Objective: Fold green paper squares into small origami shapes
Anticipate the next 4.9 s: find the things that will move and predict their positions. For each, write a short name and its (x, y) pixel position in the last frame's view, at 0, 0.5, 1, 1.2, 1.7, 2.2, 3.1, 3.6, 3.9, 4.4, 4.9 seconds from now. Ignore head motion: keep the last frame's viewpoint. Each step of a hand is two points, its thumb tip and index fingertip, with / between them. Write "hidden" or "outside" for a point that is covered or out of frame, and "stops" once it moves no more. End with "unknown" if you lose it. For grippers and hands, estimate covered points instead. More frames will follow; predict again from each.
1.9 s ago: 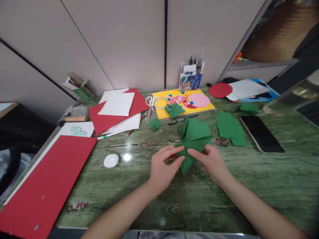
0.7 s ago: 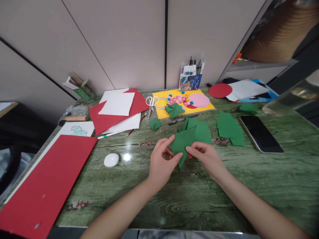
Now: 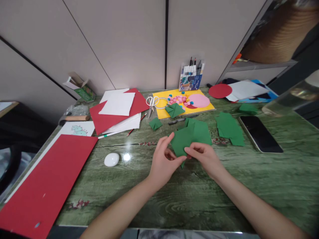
green paper folded into a triangle: (181, 143) (180, 141) (179, 140) (179, 140) (179, 139) (178, 137) stops
left hand: (185, 158)/(175, 134) (180, 151)/(174, 134) (181, 153)/(172, 133) (183, 154)/(172, 132) (184, 155)/(171, 130) (176, 148)/(169, 130) (181, 152)/(166, 129) stops
right hand: (185, 148)/(190, 157) (184, 149)/(190, 158) (183, 151)/(187, 159) (183, 151)/(187, 158) (182, 152)/(186, 159) (181, 151)/(186, 158) (179, 156)/(182, 161) (180, 155)/(181, 161) (179, 156)/(181, 162) (177, 156)/(181, 163) (176, 162)/(180, 168)

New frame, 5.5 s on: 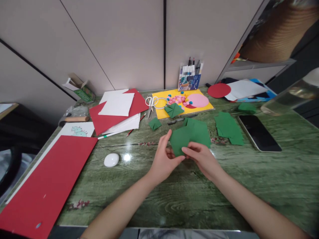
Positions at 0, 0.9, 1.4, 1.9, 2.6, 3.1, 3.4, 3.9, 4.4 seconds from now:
green paper folded into a triangle: (181, 141) (187, 141) (190, 144) (192, 146) (187, 143) (182, 146) (181, 146) (180, 147) (181, 150)
left hand: (185, 156)/(171, 130) (186, 161)/(185, 140) (187, 164)/(186, 141) (189, 166)/(188, 141) (185, 157)/(186, 149) (180, 151)/(171, 137) (176, 148)/(169, 136) (176, 149)/(169, 136) (179, 150)/(173, 135)
right hand: (183, 148)/(187, 152) (193, 142)/(199, 149) (205, 134)/(208, 138) (210, 131)/(213, 137) (195, 139)/(203, 149) (190, 145)/(191, 147) (190, 144)/(191, 145) (190, 145)/(190, 145) (190, 142)/(197, 151)

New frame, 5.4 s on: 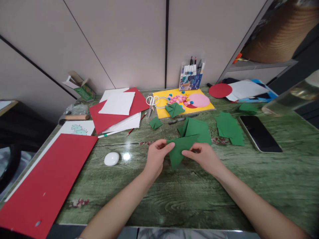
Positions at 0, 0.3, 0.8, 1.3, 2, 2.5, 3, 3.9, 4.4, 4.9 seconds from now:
left hand: (175, 145)/(171, 147) (175, 145)/(171, 150) (177, 146)/(175, 149) (178, 147)/(175, 150) (178, 147)/(174, 150) (176, 145)/(171, 147) (173, 143)/(169, 147) (169, 141)/(166, 144) stops
right hand: (182, 151)/(190, 157) (186, 147)/(191, 153) (191, 143)/(199, 151) (195, 139)/(199, 146) (200, 136)/(203, 144) (187, 144)/(196, 154) (180, 151)/(188, 159) (177, 156)/(182, 165) (175, 158)/(181, 168) (174, 159)/(182, 170)

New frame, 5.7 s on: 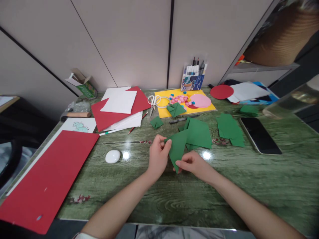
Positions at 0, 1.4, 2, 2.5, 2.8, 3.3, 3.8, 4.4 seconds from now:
green paper folded into a triangle: (177, 146) (177, 145) (178, 146) (171, 139) (174, 141) (172, 139) (172, 139) (178, 146)
left hand: (171, 140)/(167, 143) (170, 140)/(166, 142) (171, 140)/(167, 143) (165, 135)/(161, 138) (167, 137)/(163, 140) (164, 136)/(161, 140) (165, 137)/(162, 140) (172, 139)/(168, 142)
right hand: (174, 162)/(178, 174) (173, 167)/(177, 175) (174, 168)/(176, 174) (173, 182)/(175, 183) (173, 162)/(175, 171) (173, 161)/(177, 170) (172, 164)/(178, 170) (179, 154)/(185, 161)

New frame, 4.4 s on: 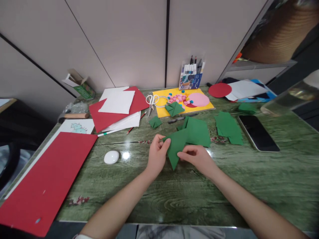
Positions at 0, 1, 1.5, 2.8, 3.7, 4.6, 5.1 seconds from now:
green paper folded into a triangle: (176, 145) (181, 144) (179, 147) (178, 145) (179, 144) (177, 144) (181, 151)
left hand: (170, 139)/(166, 142) (185, 156)/(184, 154) (187, 157)/(185, 149) (183, 152)/(183, 153) (184, 153)/(182, 145) (183, 153)/(178, 142) (179, 146)/(176, 142)
right hand: (177, 153)/(183, 160) (182, 149)/(185, 151) (183, 149)/(182, 148) (190, 140)/(195, 150) (196, 136)/(193, 142) (186, 144)/(191, 150) (189, 143)/(196, 148)

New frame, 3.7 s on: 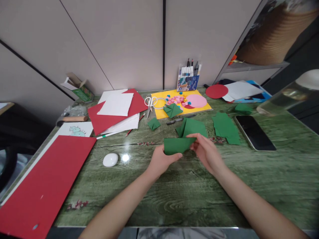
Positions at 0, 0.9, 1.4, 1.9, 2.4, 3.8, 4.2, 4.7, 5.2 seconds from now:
green paper folded into a triangle: (177, 145) (176, 146) (179, 153) (183, 153) (184, 154) (179, 145) (174, 141) (172, 141) (176, 144)
left hand: (183, 155)/(180, 147) (181, 154)/(176, 144) (177, 147)/(175, 143) (178, 151)/(178, 145) (179, 152)/(179, 145) (173, 146)/(170, 137) (168, 143)/(165, 137) (166, 141)/(162, 136) (171, 144)/(167, 137)
right hand: (194, 137)/(191, 143) (184, 145)/(189, 151) (187, 144)/(194, 149) (194, 136)/(197, 143) (194, 136)/(195, 147) (180, 151)/(192, 157) (178, 155)/(191, 163) (177, 157)/(188, 165) (182, 145)/(188, 153)

